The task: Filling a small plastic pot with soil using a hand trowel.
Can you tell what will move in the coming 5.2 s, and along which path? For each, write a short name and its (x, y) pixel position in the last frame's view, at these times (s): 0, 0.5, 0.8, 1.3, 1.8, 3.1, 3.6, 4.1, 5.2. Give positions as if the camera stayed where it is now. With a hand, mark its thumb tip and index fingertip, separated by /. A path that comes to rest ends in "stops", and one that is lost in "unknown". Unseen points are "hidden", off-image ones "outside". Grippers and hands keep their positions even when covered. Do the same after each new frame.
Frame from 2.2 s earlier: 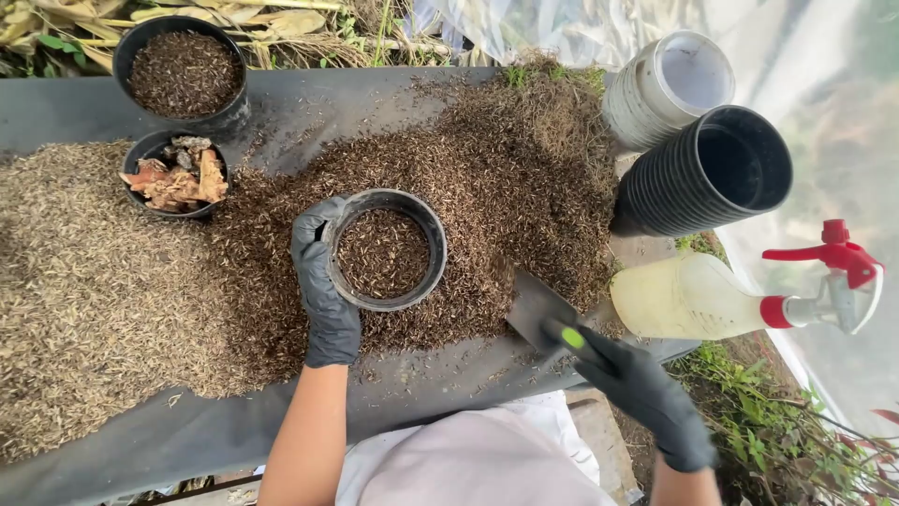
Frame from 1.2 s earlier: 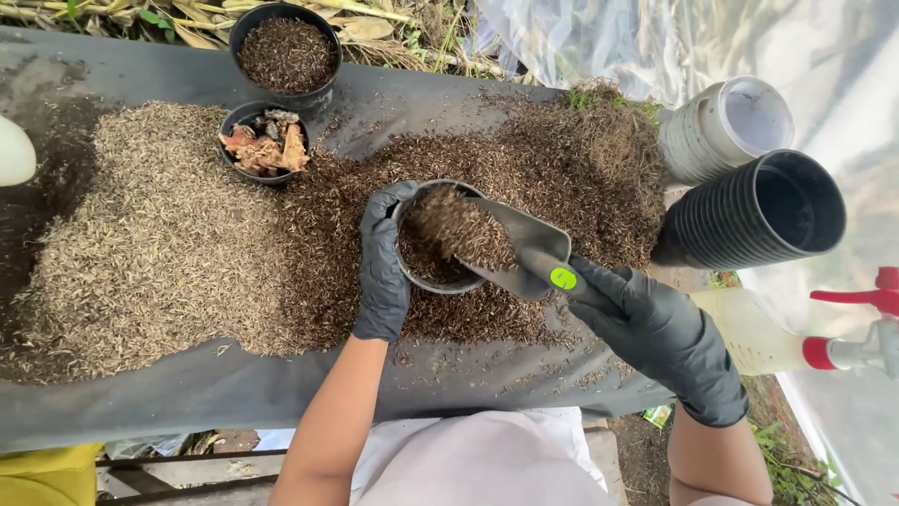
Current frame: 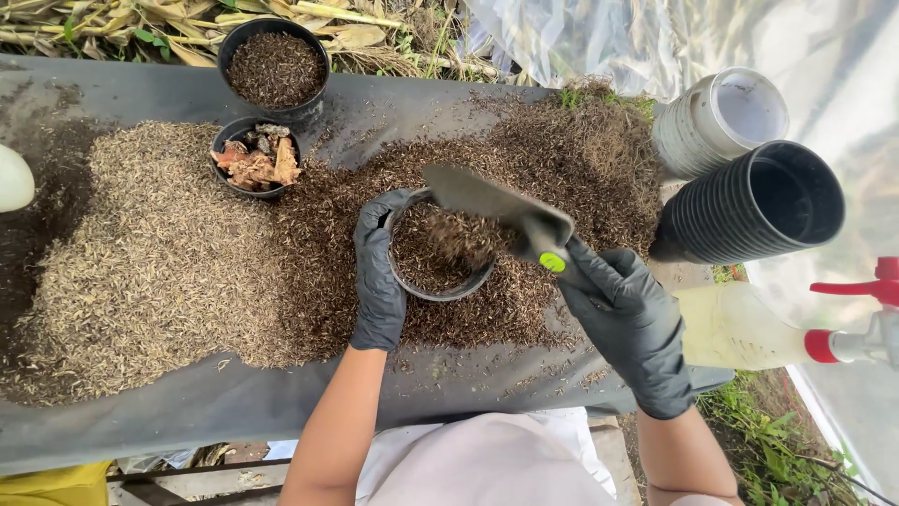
dark hand trowel with green-tipped handle: (531, 228) (529, 231) (575, 205) (537, 201) (536, 168) (492, 196) (563, 214) (489, 199) (570, 190)
left hand: (401, 219)/(416, 205) (394, 223)/(412, 203) (387, 224)/(406, 201) stops
right hand: (565, 286)/(571, 242) (535, 293)/(552, 250) (530, 269)/(558, 243) (476, 240)/(475, 229) (431, 190)/(441, 185) (513, 203)/(505, 196) (477, 242)/(478, 232) (484, 190)/(479, 195) (503, 186)/(513, 179)

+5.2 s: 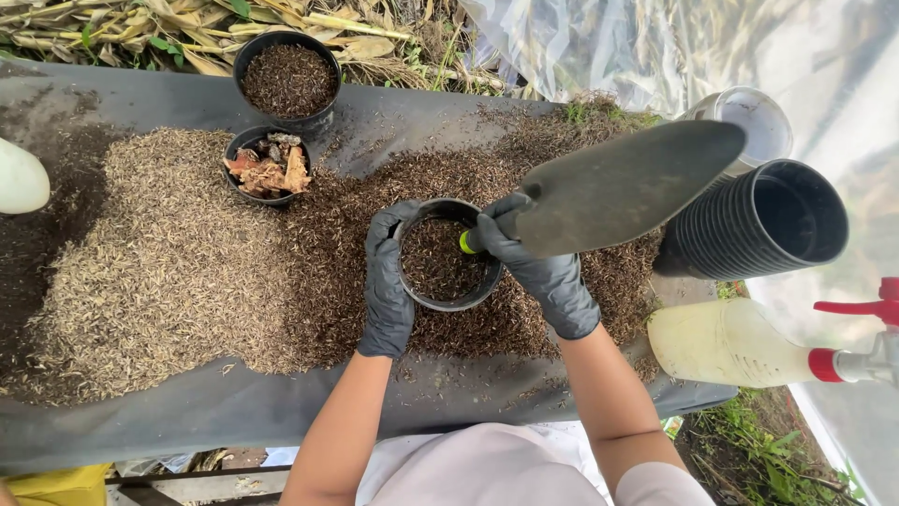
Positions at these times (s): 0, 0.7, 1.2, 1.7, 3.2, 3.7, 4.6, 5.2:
dark hand trowel with green-tipped handle: (579, 205) (554, 199) (564, 240) (516, 236) (618, 264) (593, 340) (545, 258) (529, 239)
left hand: (393, 234)/(414, 212) (395, 234)/(416, 208) (395, 235)/(418, 212) (396, 234)/(415, 211) (398, 232)/(416, 206) (397, 238)/(405, 208) (416, 230)/(434, 224) (410, 228)/(425, 213)
right hand: (513, 200)/(522, 193) (457, 225)/(466, 227) (504, 247)/(512, 237) (480, 233)/(505, 220) (608, 316)/(634, 289) (611, 380)/(621, 349) (580, 315)/(592, 286) (568, 284)/(566, 257)

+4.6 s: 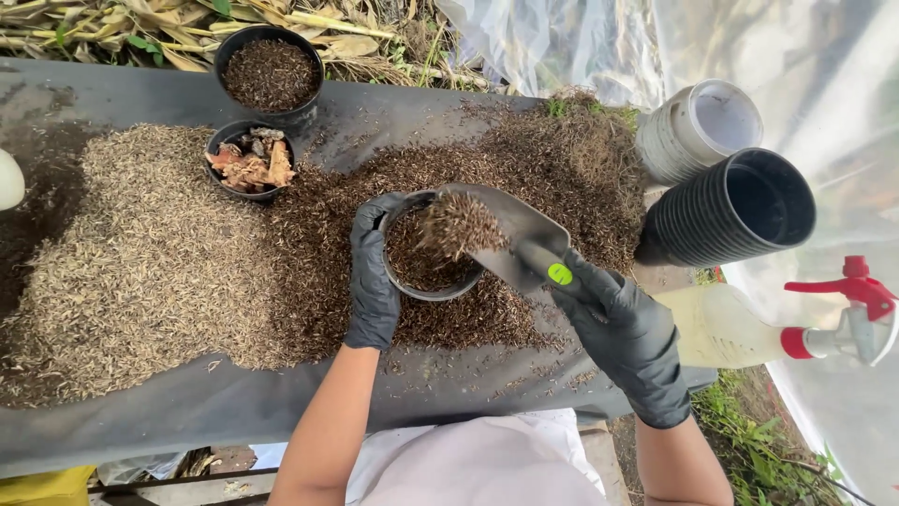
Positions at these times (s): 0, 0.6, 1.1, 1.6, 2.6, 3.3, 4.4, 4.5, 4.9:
dark hand trowel with green-tipped handle: (525, 247) (510, 229) (578, 265) (563, 301) (513, 233) (558, 317) (500, 245) (492, 249) (494, 241)
left hand: (398, 221)/(416, 216) (391, 220)/(407, 205) (388, 232)/(401, 209) (397, 230)/(407, 211) (399, 225)/(402, 196) (380, 228)/(395, 205) (386, 229)/(400, 202) (387, 229)/(402, 203) (395, 232)/(409, 209)
right hand: (560, 302)/(572, 273) (549, 272)/(546, 245) (603, 303)/(602, 292) (567, 339)/(579, 318) (552, 273)/(549, 252) (576, 351)/(566, 319) (543, 293)/(544, 259) (544, 287)/(541, 254) (553, 275)/(556, 254)

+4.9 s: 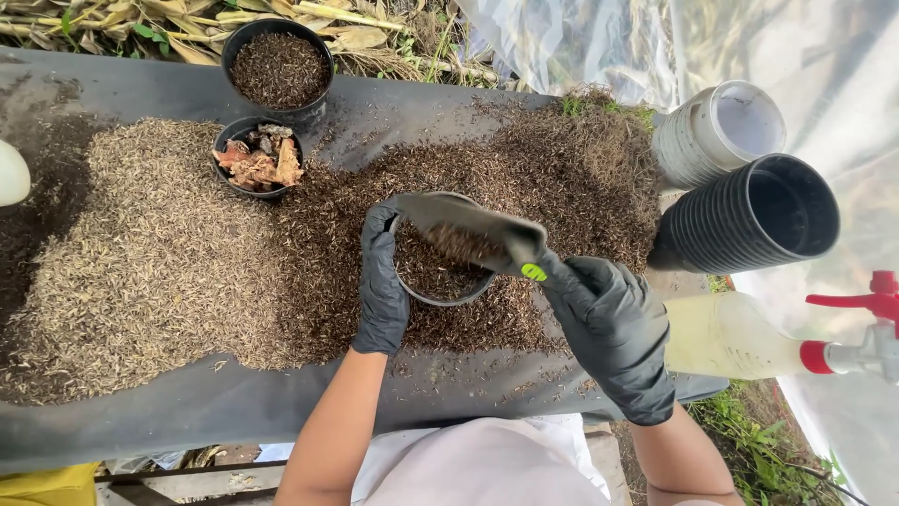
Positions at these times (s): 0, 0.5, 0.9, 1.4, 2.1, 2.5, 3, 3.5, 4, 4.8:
dark hand trowel with green-tipped handle: (506, 245) (533, 228) (649, 170) (496, 181) (571, 206) (523, 212) (555, 196) (563, 238) (508, 220) (596, 245)
left hand: (404, 234)/(419, 210) (408, 237)/(422, 216) (412, 239)/(424, 219) (390, 225)/(411, 201) stops
right hand: (566, 281)/(570, 259) (556, 270)/(564, 247) (535, 228)/(534, 227) (481, 187)/(469, 186) (488, 217)/(485, 200) (447, 211)/(454, 189) (482, 219)/(482, 216) (472, 234)/(472, 244) (442, 229)/(460, 219) (479, 244)/(481, 240)

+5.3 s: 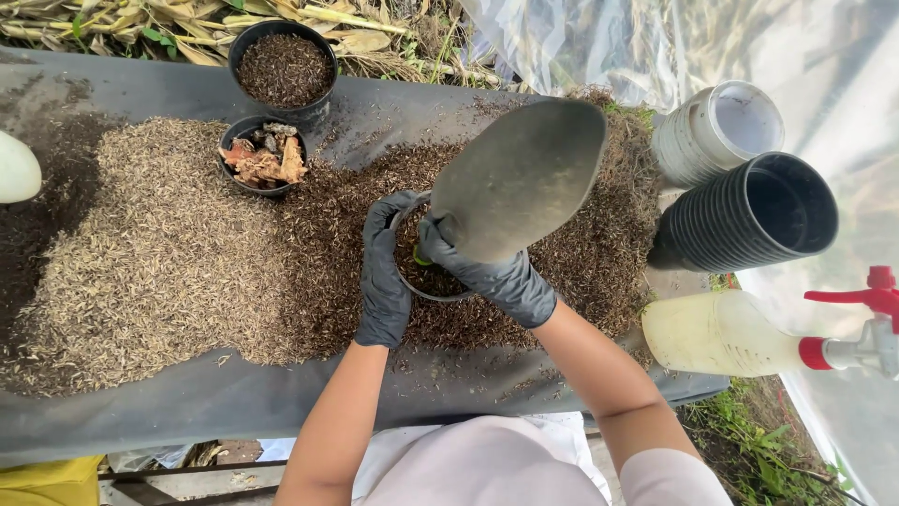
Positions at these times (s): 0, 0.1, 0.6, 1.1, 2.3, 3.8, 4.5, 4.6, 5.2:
dark hand trowel with green-tipped handle: (492, 200) (498, 202) (527, 155) (555, 179) (533, 190) (601, 358) (589, 294) (571, 281) (526, 217)
left hand: (392, 225)/(412, 204) (391, 226)/(412, 204) (391, 225)/(413, 198) (393, 225)/(414, 201) (392, 223)/(413, 202) (395, 233)/(408, 203) (395, 229)/(410, 203) (396, 229)/(413, 203) (419, 220)/(420, 199)
right hand: (429, 226)/(441, 222) (435, 221)/(445, 217) (472, 182)/(474, 169) (507, 212)/(493, 195) (494, 216)/(488, 205) (655, 389)/(626, 355) (612, 344)/(615, 314) (598, 327)/(610, 306) (554, 262)/(565, 231)

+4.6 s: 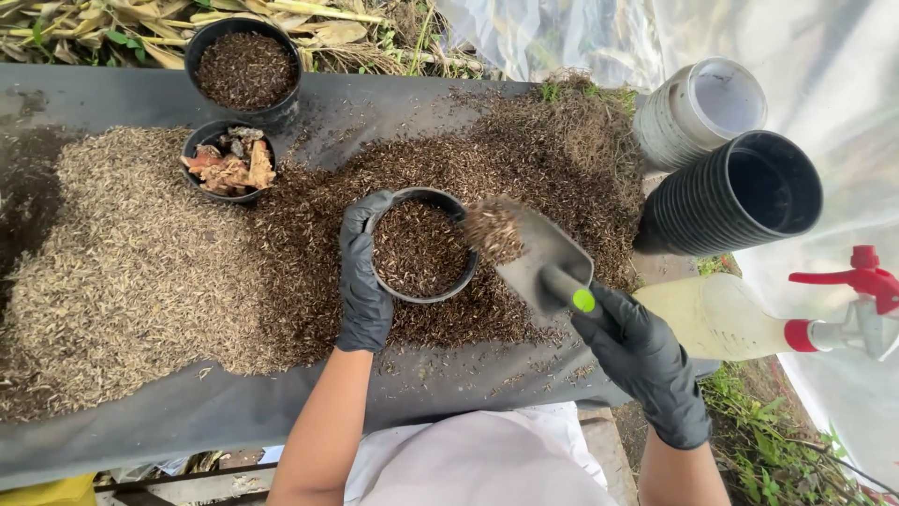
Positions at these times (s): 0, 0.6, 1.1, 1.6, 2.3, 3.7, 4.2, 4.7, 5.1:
dark hand trowel with green-tipped handle: (552, 273) (501, 210) (531, 220) (558, 170) (481, 154) (444, 191) (540, 236) (474, 190) (420, 182)
left hand: (368, 229)/(386, 201) (394, 218)/(394, 196) (374, 226)/(395, 203) (369, 231)/(387, 207) (382, 225)/(369, 183) (364, 221)/(388, 198) stops
right hand: (581, 318)/(591, 296) (533, 254)/(542, 223) (532, 278)/(544, 248) (517, 201)/(491, 196) (403, 208)/(407, 195) (386, 231)/(386, 222) (438, 262)/(439, 253) (361, 176)/(407, 151) (395, 206)/(441, 190)

